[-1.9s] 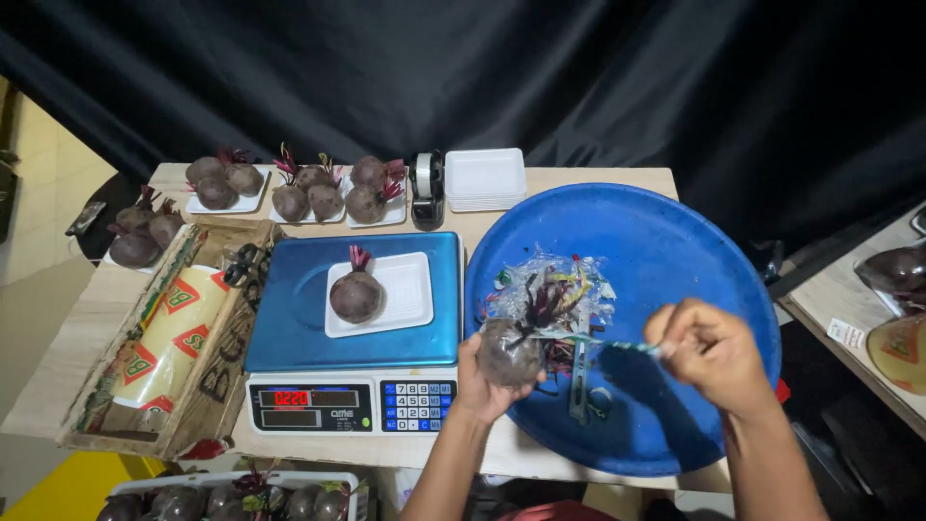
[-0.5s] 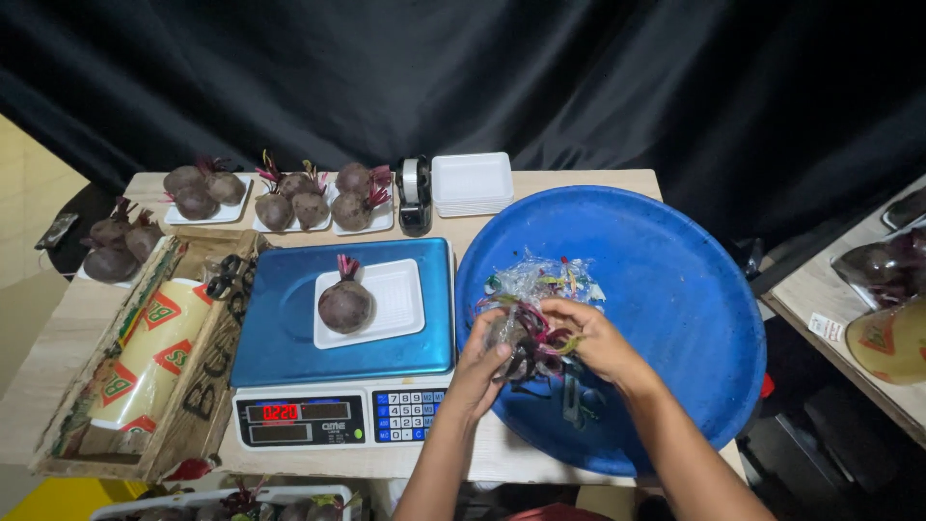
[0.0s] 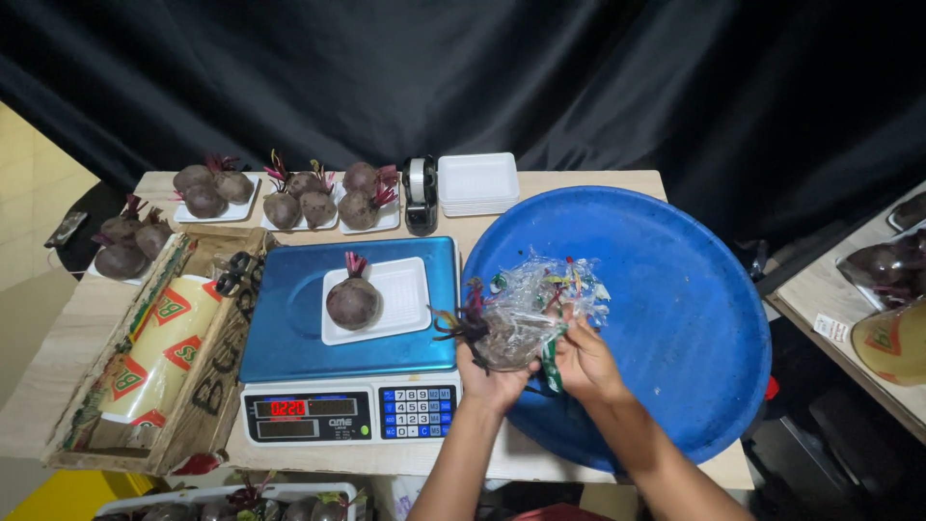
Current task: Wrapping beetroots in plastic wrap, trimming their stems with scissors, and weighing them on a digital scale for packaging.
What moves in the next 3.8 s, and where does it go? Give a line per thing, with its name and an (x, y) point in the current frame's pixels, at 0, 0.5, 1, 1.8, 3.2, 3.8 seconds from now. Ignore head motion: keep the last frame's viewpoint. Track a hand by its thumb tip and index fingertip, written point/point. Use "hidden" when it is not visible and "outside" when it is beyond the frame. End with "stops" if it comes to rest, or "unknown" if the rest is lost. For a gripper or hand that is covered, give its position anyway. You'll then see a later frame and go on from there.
beetroot with long stems: (502, 344) (518, 353) (517, 333) (526, 335) (476, 343) (492, 351)
clear plastic wrap with green tape: (527, 327) (551, 343) (538, 348) (567, 336) (529, 323) (529, 323)
left hand: (473, 317)/(509, 317) (490, 304)/(532, 327) (455, 318)/(522, 316) (493, 325)/(519, 322) (436, 323)/(471, 310) (453, 328)/(492, 320)
right hand: (568, 320)/(565, 321) (566, 313)/(574, 304) (560, 309)/(558, 309) (586, 305)/(559, 309) (588, 339)/(596, 338) (579, 344)/(579, 337)

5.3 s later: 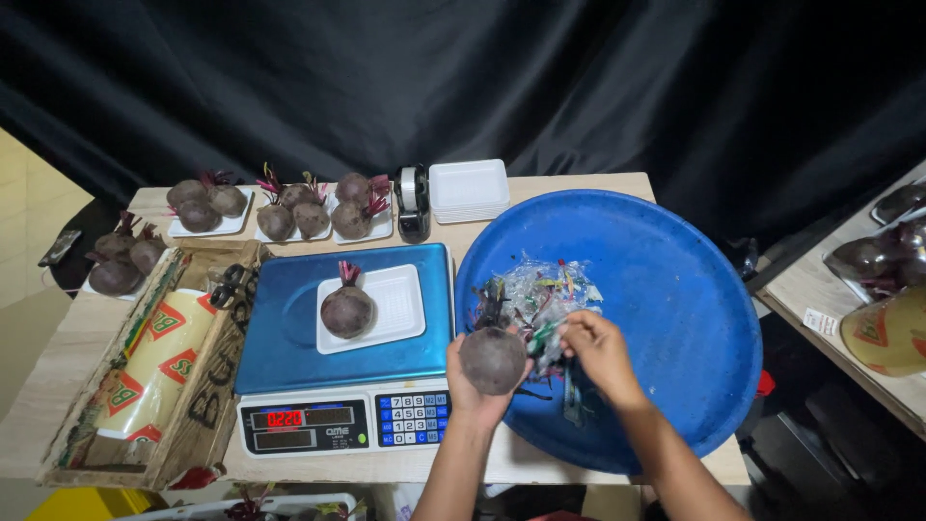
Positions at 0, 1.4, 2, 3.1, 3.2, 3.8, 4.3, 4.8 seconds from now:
beetroot with long stems: (492, 360) (517, 358) (510, 364) (516, 376) (518, 379) (517, 375) (516, 376) (501, 367)
dark-bladed knife: (572, 391) (585, 358) (565, 370) (564, 366) (566, 367) (574, 367) (563, 361) (579, 368)
left hand: (461, 331)/(497, 326) (518, 363)/(510, 324) (513, 370)/(508, 328) (500, 366)/(514, 338) (493, 362)/(516, 344) (483, 343)/(514, 340) (499, 357)/(518, 336) (478, 338)/(509, 334)
right hand: (563, 328)/(562, 320) (592, 363)/(565, 335) (561, 381)/(544, 333) (556, 377)/(539, 342) (563, 379)/(544, 339) (573, 379)/(547, 337) (553, 373)/(538, 336) (583, 381)/(560, 330)

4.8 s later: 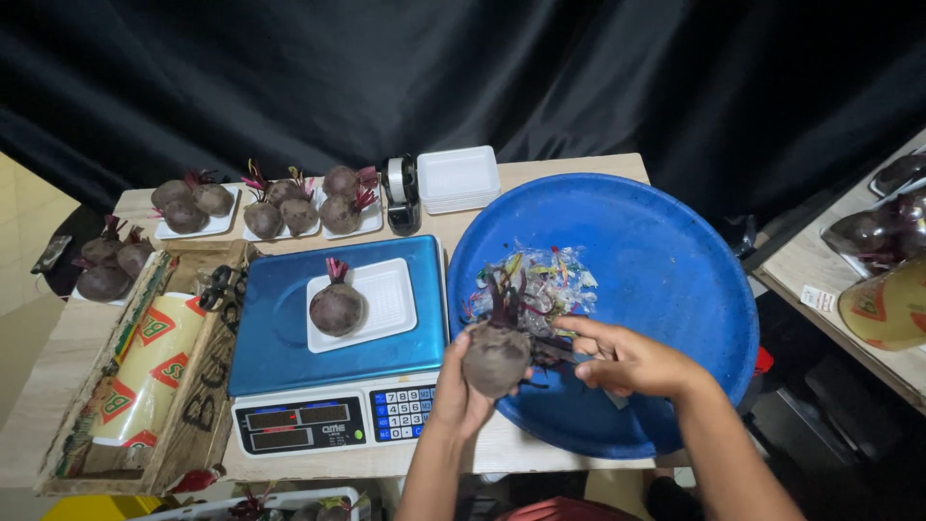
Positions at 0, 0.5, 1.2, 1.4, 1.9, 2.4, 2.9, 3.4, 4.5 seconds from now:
beetroot with long stems: (495, 360) (504, 349) (507, 353) (508, 358) (502, 350) (505, 349) (508, 350) (510, 351) (504, 343)
dark-bladed knife: (573, 357) (552, 344) (551, 343) (557, 346) (567, 343) (566, 341) (564, 345) (559, 343) (577, 334)
left hand: (470, 332)/(501, 327) (517, 364)/(488, 320) (518, 367)/(497, 325) (499, 361)/(492, 320) (523, 364)/(487, 317) (525, 362)/(490, 316) (529, 362)/(495, 317) (526, 366)/(496, 318) (508, 350)/(488, 317)
right hand: (577, 371)/(554, 320) (546, 358)/(533, 310) (540, 354)/(535, 323) (553, 358)/(534, 314) (563, 349)/(556, 280) (564, 349)/(547, 298) (563, 362)/(543, 306) (560, 356)/(541, 308) (563, 339)/(550, 311)

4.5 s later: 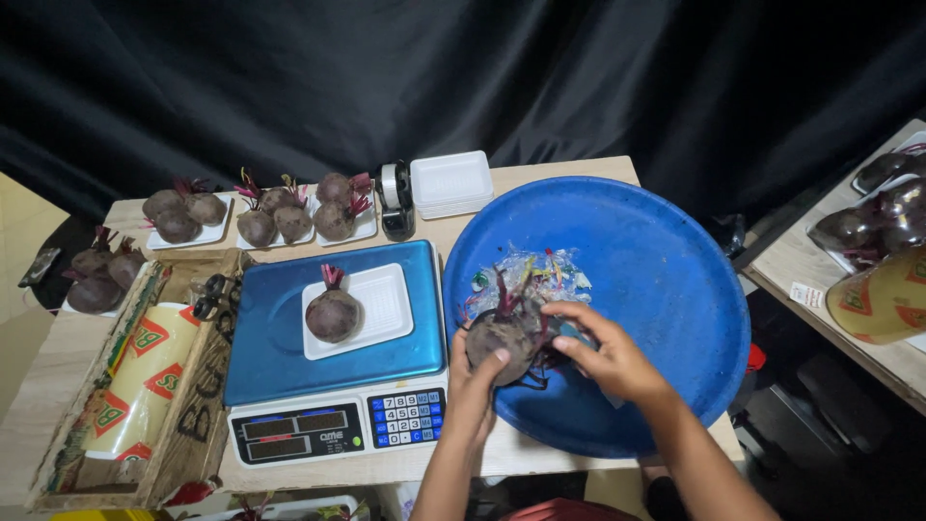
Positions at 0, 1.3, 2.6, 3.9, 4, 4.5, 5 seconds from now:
beetroot with long stems: (501, 346) (511, 368) (503, 354) stops
dark-bladed knife: (573, 336) (553, 354) (560, 348) (572, 345) (572, 340) (564, 347) (553, 338)
left hand: (505, 353)/(484, 321) (497, 345)/(521, 348) (509, 352)/(494, 323) (519, 358)/(496, 319) stops
right hand: (559, 341)/(545, 313) (549, 360)/(568, 382) (554, 359)/(535, 308) (569, 350)/(549, 308) (568, 341)/(554, 288) (557, 356)/(533, 314) (549, 347)/(531, 316)

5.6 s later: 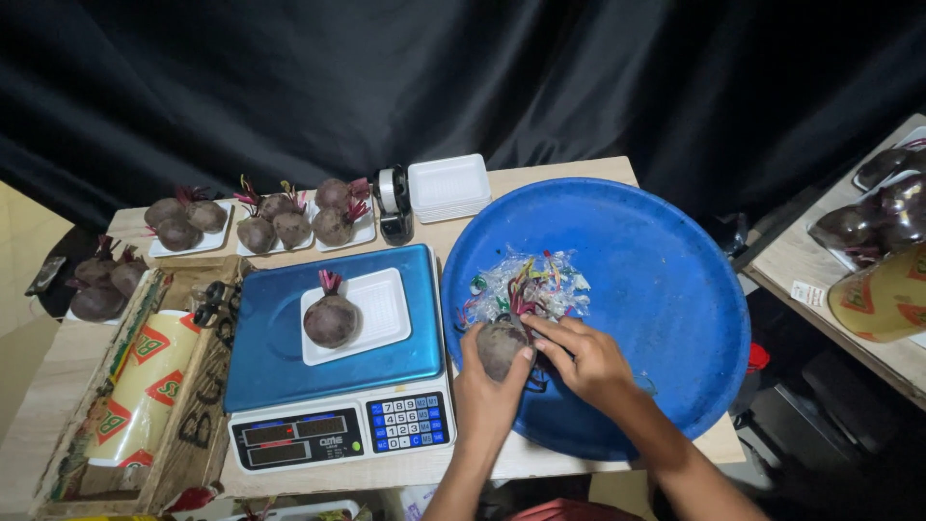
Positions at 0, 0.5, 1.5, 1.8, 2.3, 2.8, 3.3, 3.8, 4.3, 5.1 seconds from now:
beetroot with long stems: (503, 347) (508, 339) (503, 358) (497, 365) (497, 368) (496, 374) (493, 374) (502, 378) (499, 389) (496, 394)
dark-bladed knife: (535, 337) (534, 327) (596, 365) (568, 352) (547, 356) (537, 360) (553, 339) (549, 374) (539, 373) (547, 375)
left hand: (526, 351)/(484, 323) (534, 345)/(493, 317) (472, 336)/(524, 344) (471, 342)/(519, 354) (469, 348)/(523, 364) (473, 351)/(523, 363) (468, 352)/(519, 366) (480, 352)/(528, 364) (474, 353)/(516, 370) (470, 353)/(521, 378)
right hand: (540, 345)/(527, 316) (550, 340)/(536, 313) (575, 337)/(570, 319) (564, 367)/(540, 315) (543, 368)/(521, 331) (535, 366)/(518, 336) (551, 346)/(535, 314) (546, 373)/(524, 343) (534, 390)/(517, 352) (546, 388)/(520, 351)

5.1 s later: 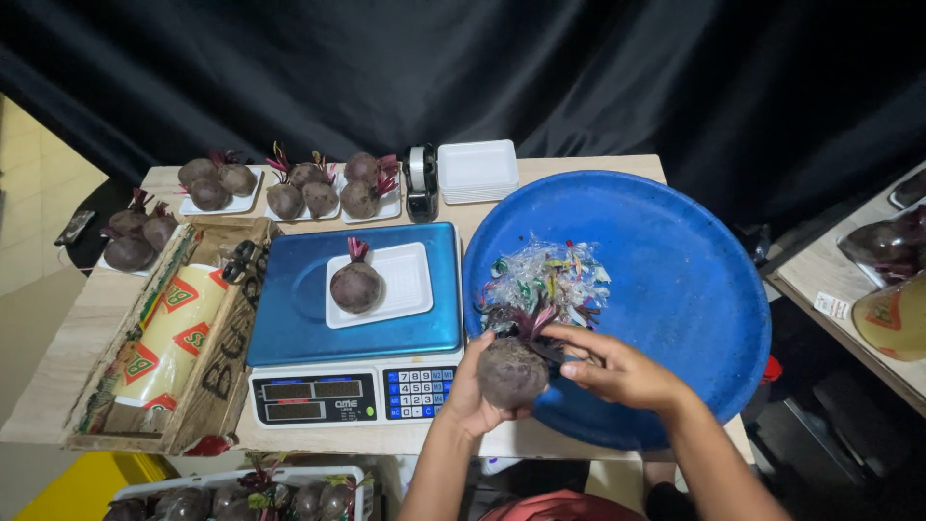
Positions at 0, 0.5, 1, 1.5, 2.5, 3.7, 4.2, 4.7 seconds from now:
beetroot with long stems: (512, 372) (520, 368) (511, 366) (513, 354) (516, 359) (529, 348) (521, 344) (528, 355)
dark-bladed knife: (566, 356) (567, 351) (556, 357) (552, 334) (562, 323) (568, 337) (576, 321) (602, 361)
left hand: (490, 330)/(537, 359) (497, 332)/(532, 344) (488, 326)/(537, 351) (489, 317)/(533, 330) (492, 321)/(538, 344) (516, 315)/(531, 331) (500, 311)/(524, 328) (513, 320)/(529, 324)
right hand: (565, 368)/(540, 331) (575, 368)/(553, 326) (562, 372)/(534, 329) (554, 348)/(544, 315) (571, 330)/(558, 305) (565, 347)/(546, 312) (570, 323)/(559, 297) (583, 324)/(573, 302)

